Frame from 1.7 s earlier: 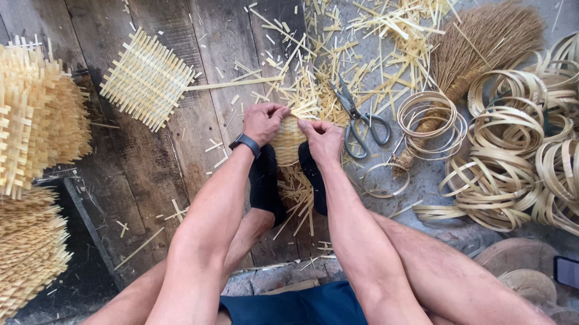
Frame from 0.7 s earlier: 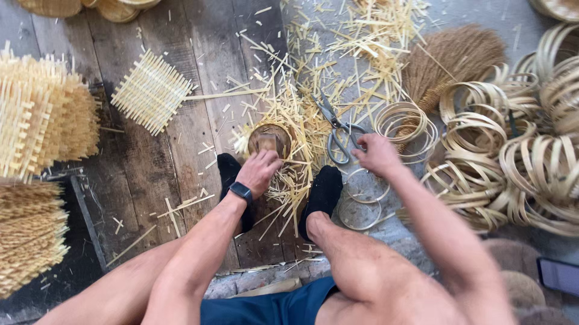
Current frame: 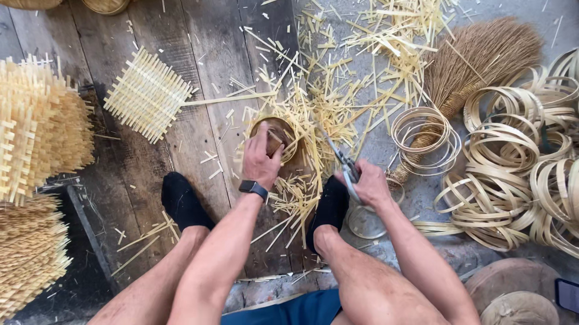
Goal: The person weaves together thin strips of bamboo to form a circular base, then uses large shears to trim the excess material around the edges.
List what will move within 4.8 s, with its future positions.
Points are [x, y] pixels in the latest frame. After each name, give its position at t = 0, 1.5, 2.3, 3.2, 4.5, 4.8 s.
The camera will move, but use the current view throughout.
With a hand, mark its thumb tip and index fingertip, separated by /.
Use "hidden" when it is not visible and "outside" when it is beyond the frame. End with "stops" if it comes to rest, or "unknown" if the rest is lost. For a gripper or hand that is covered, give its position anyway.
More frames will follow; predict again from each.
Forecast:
small round woven bamboo tray: [273, 140] [288, 147] [285, 147] [283, 148] [286, 149] [288, 148]
large metal shears: [346, 164] [327, 141] [323, 143] [325, 141] [332, 144] [336, 145]
dark round wooden mold: [274, 141] [290, 148] [287, 149] [284, 151] [288, 151] [291, 151]
left hand: [279, 148]/[269, 126] [294, 157]/[296, 138] [293, 161]/[294, 138] [296, 165]/[295, 144] [296, 162]/[280, 137] [295, 164]/[287, 137]
right hand: [338, 178]/[357, 179] [340, 154]/[355, 143] [336, 153]/[350, 144] [337, 156]/[349, 143] [354, 154]/[359, 150] [347, 157]/[363, 145]

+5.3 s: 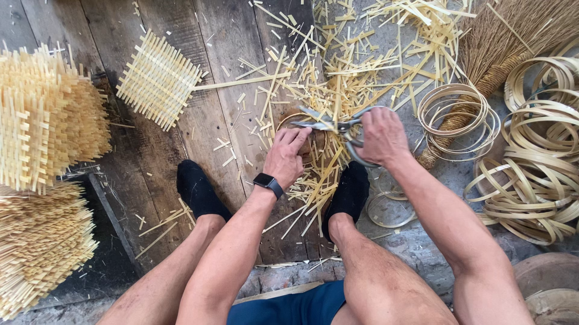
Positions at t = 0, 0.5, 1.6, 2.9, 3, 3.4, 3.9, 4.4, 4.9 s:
small round woven bamboo tray: [299, 135] [301, 137] [302, 144] [292, 152] [297, 144] [282, 157] outside hidden hidden
large metal shears: [339, 127] [338, 127] [375, 102] [370, 106] stops
dark round wooden mold: [302, 138] [304, 140] [299, 146] [295, 151] [307, 158] [301, 155] [308, 163] [288, 140] [296, 145]
left hand: [293, 155]/[307, 128] [291, 156]/[311, 137] [287, 122]/[282, 120] [282, 152]/[284, 148] [288, 155]/[287, 147] [271, 138]/[279, 142] [212, 88]/[220, 89] [241, 126]/[232, 117] [188, 119]/[178, 110]
right hand: [355, 136]/[374, 124] [353, 140]/[370, 125] [369, 137]/[398, 114] [321, 149]/[326, 151] [313, 156]/[317, 152] [316, 161]/[314, 159] [324, 157]/[321, 156] [308, 148]/[306, 147] [323, 154]/[322, 160]

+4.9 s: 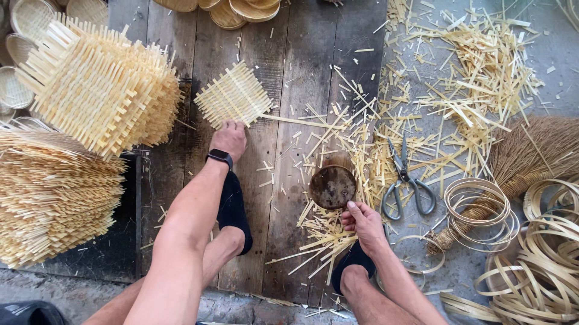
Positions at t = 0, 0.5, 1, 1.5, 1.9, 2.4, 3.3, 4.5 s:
woven bamboo mat: [233, 97] [316, 156] [327, 179] [330, 178] [334, 175] stops
bamboo rim ring: hidden hidden hidden hidden hidden [482, 208] [395, 213] [349, 215]
long thin bamboo strip: [303, 122] [340, 147] [376, 172] [372, 176] [383, 209] [431, 169] stops
left hand: [245, 133]/[239, 122] [290, 176]/[295, 179] [302, 181]/[288, 163] [307, 181]/[303, 173] [308, 180]/[303, 166] [283, 165]/[264, 150] [386, 197]/[393, 186] [345, 177]/[342, 184]
right hand: [351, 203]/[347, 209] [380, 193]/[362, 192] [356, 186]/[358, 183] [352, 189]/[354, 186] [391, 172]/[387, 174] [462, 223]/[462, 219] [419, 210]/[414, 201] [379, 193]/[369, 204]

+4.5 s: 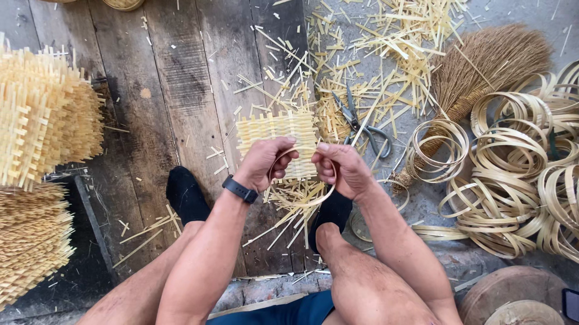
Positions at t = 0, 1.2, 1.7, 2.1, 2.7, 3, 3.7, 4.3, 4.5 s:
woven bamboo mat: [277, 137] [277, 137] [277, 137] [277, 137] [277, 137] [277, 137] [297, 141] stops
bamboo rim ring: [302, 177] [289, 146] [287, 143] [287, 142] [287, 146] [288, 147] [296, 142] stops
left hand: [288, 140]/[287, 148] [265, 143]/[260, 140] [263, 144]/[258, 137] [264, 144]/[258, 139] [266, 139]/[259, 137] [269, 126]/[270, 123] [293, 112]/[290, 110] [292, 118]/[290, 116] [293, 128]/[292, 113]
right hand: [325, 146]/[318, 160] [312, 136]/[315, 132] [310, 135]/[313, 132] [309, 134]/[314, 133] [308, 137]/[313, 135] [306, 141]/[309, 153] [296, 156]/[293, 166] [315, 124]/[319, 138] [394, 90]/[399, 97]

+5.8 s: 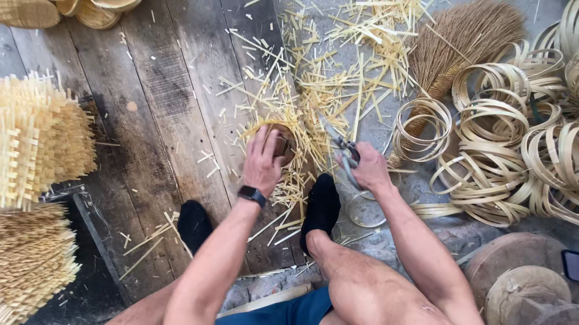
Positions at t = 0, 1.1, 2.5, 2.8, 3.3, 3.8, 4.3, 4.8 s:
woven bamboo mat: [272, 144] [285, 142] [280, 141] [280, 145] [278, 148] [282, 148] [301, 158] [296, 156]
large metal shears: [346, 148] [320, 136] [320, 135] [322, 136] [323, 140] [335, 123] [374, 128] [374, 128]
dark round wooden mold: [277, 145] [288, 145] [282, 143] [281, 146] [281, 149] [284, 149] [300, 161] [292, 154]
left hand: [280, 158]/[274, 134] [279, 156]/[290, 133] [283, 158]/[280, 136] [284, 161]/[282, 138] [282, 160]/[276, 136] [284, 161]/[284, 136] [289, 140]/[289, 137] [272, 145]/[280, 145]
right hand: [338, 160]/[354, 155] [339, 145]/[347, 137] [338, 145]/[351, 135] [340, 143]/[349, 137] [338, 148]/[352, 139] [342, 140]/[361, 137] [314, 149]/[317, 143] [316, 156]/[315, 157]

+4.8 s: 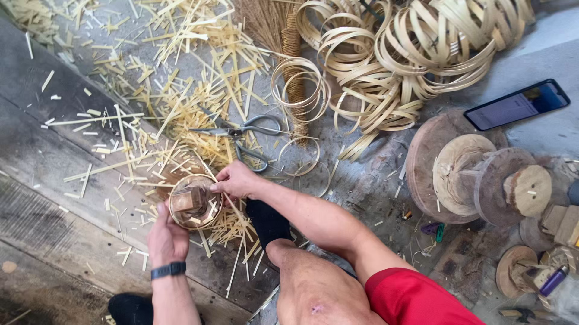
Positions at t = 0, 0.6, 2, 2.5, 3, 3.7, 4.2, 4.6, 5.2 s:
woven bamboo mat: [194, 202] [187, 202] [31, 207] hidden hidden hidden hidden hidden hidden
dark round wooden mold: [192, 201] [185, 202] [206, 208] [152, 195] [145, 211] [136, 232] [139, 239] [148, 238] [148, 237]
pale round wooden mold with handle: hidden hidden hidden outside outside [465, 212] [299, 166] [285, 183] [238, 150]
left hand: [168, 208]/[178, 200] [188, 221]/[186, 213] [21, 244]/[44, 226] [147, 193]/[166, 188] [127, 177]/[137, 169] [119, 246]/[124, 238] [121, 253]/[125, 245] [128, 253]/[131, 249] [129, 254]/[131, 251]
right hand: [212, 189]/[215, 188] [211, 204]/[215, 207] [220, 221]/[214, 204] [266, 221]/[264, 202] outside [438, 231]/[471, 195] [316, 157]/[309, 149] [290, 182]/[284, 154] [252, 169]/[252, 141]

